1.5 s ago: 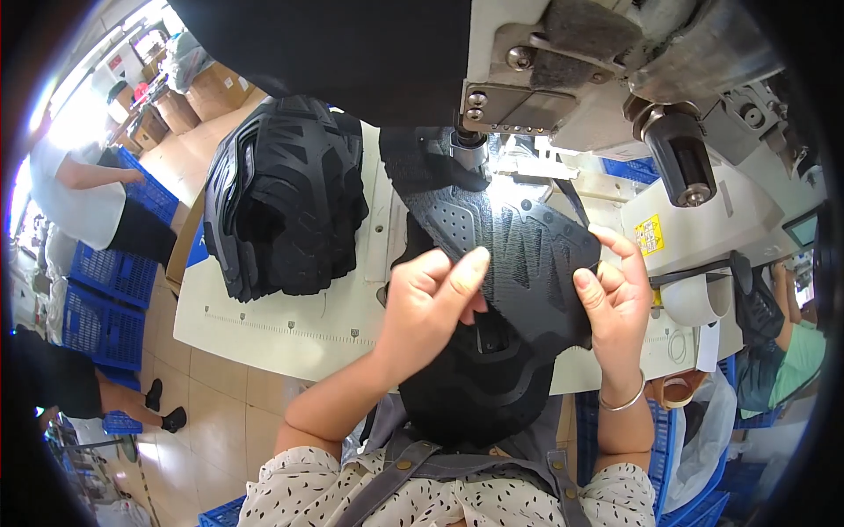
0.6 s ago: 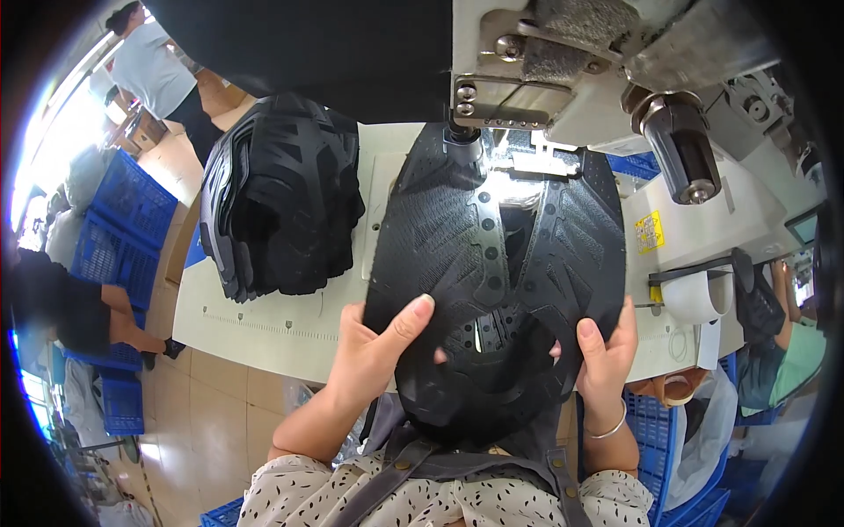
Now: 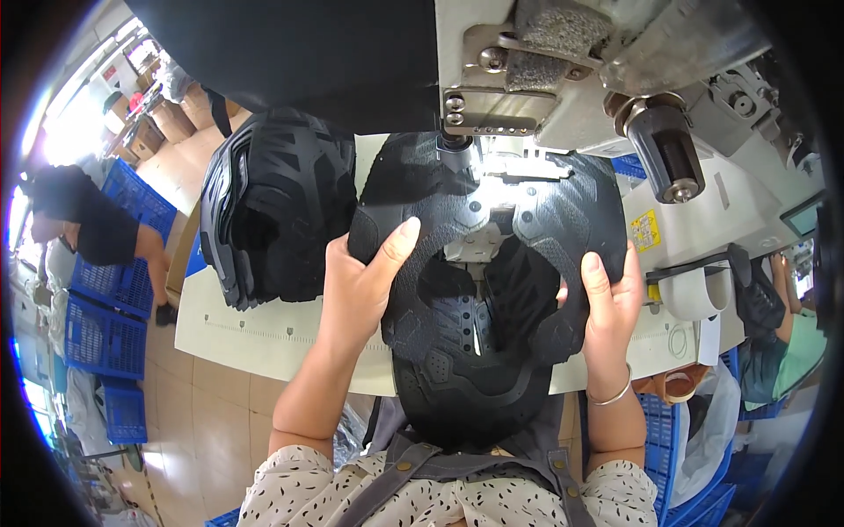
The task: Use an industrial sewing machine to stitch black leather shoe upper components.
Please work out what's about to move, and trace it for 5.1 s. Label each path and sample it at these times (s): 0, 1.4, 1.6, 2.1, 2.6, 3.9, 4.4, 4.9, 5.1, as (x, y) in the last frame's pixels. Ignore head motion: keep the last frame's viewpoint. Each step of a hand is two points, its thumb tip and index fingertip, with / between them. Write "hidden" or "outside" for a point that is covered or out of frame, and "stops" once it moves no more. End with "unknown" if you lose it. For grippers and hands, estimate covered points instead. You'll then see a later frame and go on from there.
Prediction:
black leather shoe upper: (491, 211) (256, 178) (250, 170) (247, 182) (250, 192) (274, 193) stops
black leather shoe upper: (475, 349) (480, 331) (483, 326) (489, 323) (487, 330) (489, 270) (495, 272) (493, 261) (495, 250)
left hand: (413, 225)/(419, 229) (203, 211)/(191, 198) (203, 217)/(194, 203) (202, 219)/(195, 204) (201, 221)/(193, 207) (436, 256)/(438, 232) (440, 254)/(441, 233) (454, 279)/(461, 297) (456, 259)/(465, 276)
right hand: (592, 253)/(590, 237) (541, 306)/(553, 265) (543, 303)/(561, 255) (559, 288)/(582, 243) (548, 330)/(573, 284) (579, 265)/(574, 229) (582, 263)/(585, 221) (584, 277)/(577, 256) (582, 268)/(576, 246)

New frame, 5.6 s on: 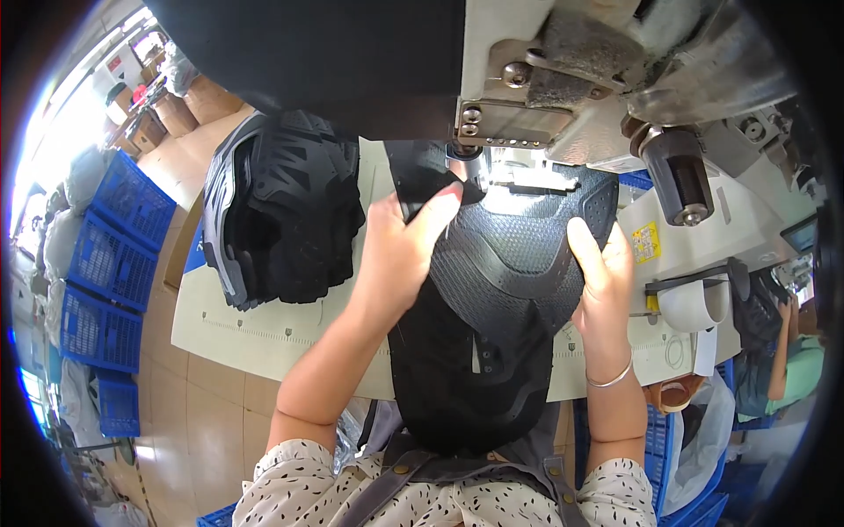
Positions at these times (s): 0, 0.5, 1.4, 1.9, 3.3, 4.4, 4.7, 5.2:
black leather shoe upper: (508, 231) (507, 225) (500, 241) (502, 238) (499, 244) (496, 260) (496, 256) (498, 234)
left hand: (454, 192)/(466, 194) (451, 216)/(466, 219) (468, 219)/(480, 207) (467, 209)/(473, 218) (459, 183)/(461, 178) (451, 315)/(470, 310) (427, 306)/(439, 299) (416, 260)/(419, 260)
right hand: (574, 226)/(570, 205) (561, 244)/(555, 234) (505, 329)/(487, 336) (591, 235)/(597, 195) (591, 239)/(596, 203) (581, 299)/(601, 260) (573, 334)/(576, 289) (595, 297)/(600, 264)

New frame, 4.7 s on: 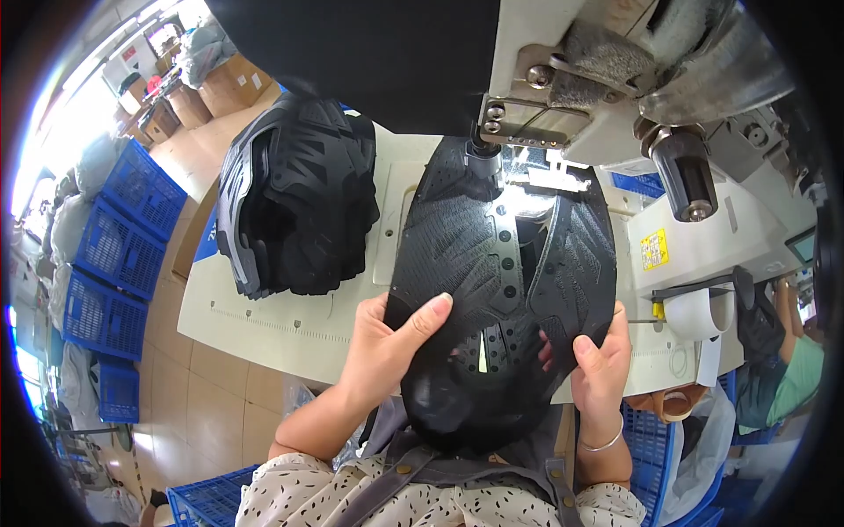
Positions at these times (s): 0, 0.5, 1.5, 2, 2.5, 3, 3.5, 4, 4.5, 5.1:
black leather shoe upper: (508, 257) (510, 236) (495, 202) (278, 161) (295, 185) stops
black leather shoe upper: (484, 358) (484, 358) (484, 358) (484, 358) (484, 358) (484, 358) (491, 347) (504, 331) (509, 280) (514, 283)
left hand: (440, 301)/(451, 295) (431, 255)/(434, 256) (409, 158)/(396, 169) (225, 164)/(219, 139) (404, 332)/(379, 277) (462, 352)/(420, 283) (463, 349)/(424, 283) (465, 350)/(476, 348) (468, 260)/(487, 226) (475, 268)/(502, 239)
right hand: (581, 335)/(585, 291) (604, 299)/(609, 268) (611, 235)/(609, 216) (579, 173)/(567, 159) (548, 308)/(564, 268) (551, 286)/(567, 260) (571, 268)/(572, 262) (573, 309)/(552, 297) (597, 269)/(573, 243) (596, 282)/(581, 250)

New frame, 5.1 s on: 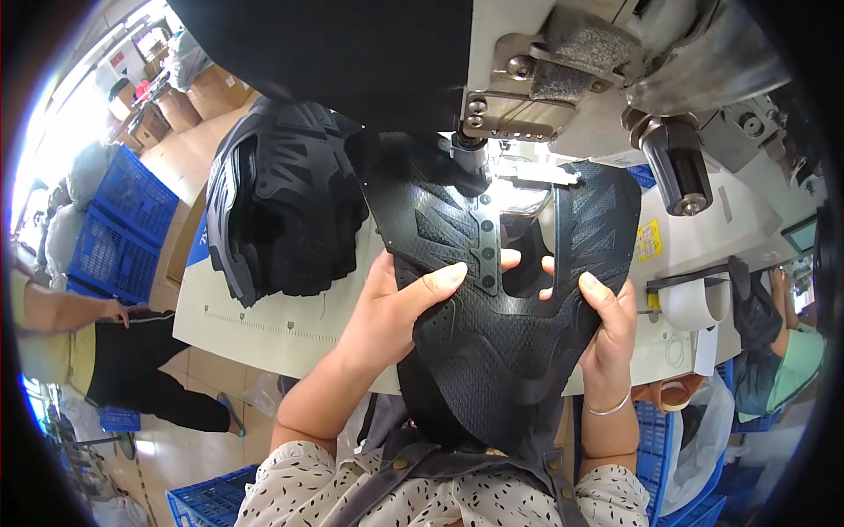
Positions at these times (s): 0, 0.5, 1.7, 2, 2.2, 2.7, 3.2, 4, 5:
black leather shoe upper: (504, 279) (501, 271) (513, 227) (507, 223) (502, 222) (498, 234) (500, 240) (503, 239) (496, 252)
left hand: (465, 266)/(491, 236) (462, 269)/(480, 254) (452, 184)/(463, 178) (447, 229)/(457, 237) (463, 275)/(473, 272) (467, 231)/(476, 228) (463, 220)/(466, 217) (457, 190)/(459, 188) (425, 295)/(442, 296)
right hand: (588, 276)/(572, 244) (588, 284)/(576, 248) (555, 242)/(547, 225) (539, 262)/(526, 261) (517, 278)/(505, 281) (542, 340)/(535, 336) (599, 229)/(601, 202) (593, 231)/(597, 195) (575, 295)/(597, 256)

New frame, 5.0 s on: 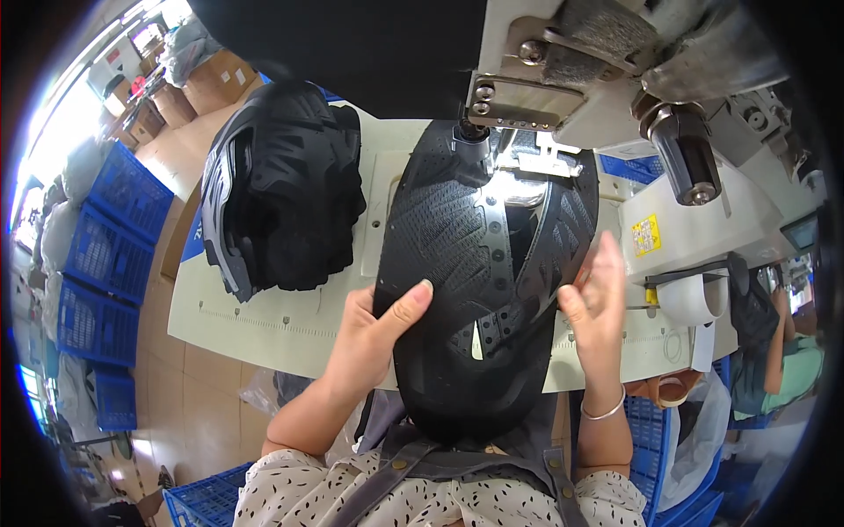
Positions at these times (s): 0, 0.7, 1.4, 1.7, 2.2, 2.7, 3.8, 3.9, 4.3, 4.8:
black leather shoe upper: (498, 244) (499, 204) (421, 154) (265, 168) (281, 179) stops
black leather shoe upper: (479, 362) (479, 362) (479, 362) (479, 362) (479, 362) (488, 326) (504, 269) (508, 266) (508, 268) (500, 266)
left hand: (425, 289)/(442, 289) (417, 202)/(418, 218) (388, 109)/(391, 98) (207, 172)/(205, 148) (359, 296)/(340, 259) (429, 337)/(399, 314) (443, 245)/(457, 207) (443, 246)/(457, 208) (445, 244)/(455, 204) (450, 237)/(452, 207)
right hand: (576, 289)/(598, 250) (604, 240)/(595, 232) (590, 162)/(579, 159) (556, 220)/(559, 193) (535, 291)/(561, 243) (542, 325)/(538, 305) (588, 274)/(582, 231) (587, 274)/(584, 231) (590, 274)/(588, 237) (699, 289)/(724, 267)

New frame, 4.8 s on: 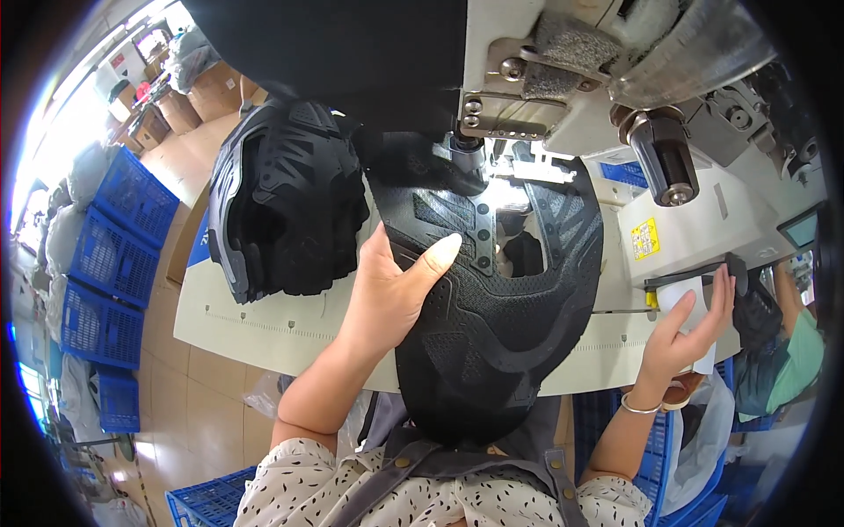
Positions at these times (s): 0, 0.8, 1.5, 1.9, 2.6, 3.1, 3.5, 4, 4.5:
black leather shoe upper: (494, 270) (495, 270) (500, 257) (502, 241) (507, 225) (506, 222) (498, 222) (496, 235) (505, 240)
left hand: (449, 242)/(450, 214) (448, 246)/(450, 215) (448, 252)/(455, 268) (452, 229)/(463, 234) (446, 178)/(456, 181) (466, 267)/(471, 287) (493, 330)/(496, 298) (475, 244)/(479, 238) (471, 232)/(472, 232)
right hand: (696, 291)/(720, 269) (669, 300)/(696, 272) (579, 290)/(581, 256) (584, 262)/(581, 236) (576, 219)/(566, 196) (564, 246)/(555, 241) (529, 270)/(527, 274) (540, 330)/(529, 328) (601, 229)/(599, 202)

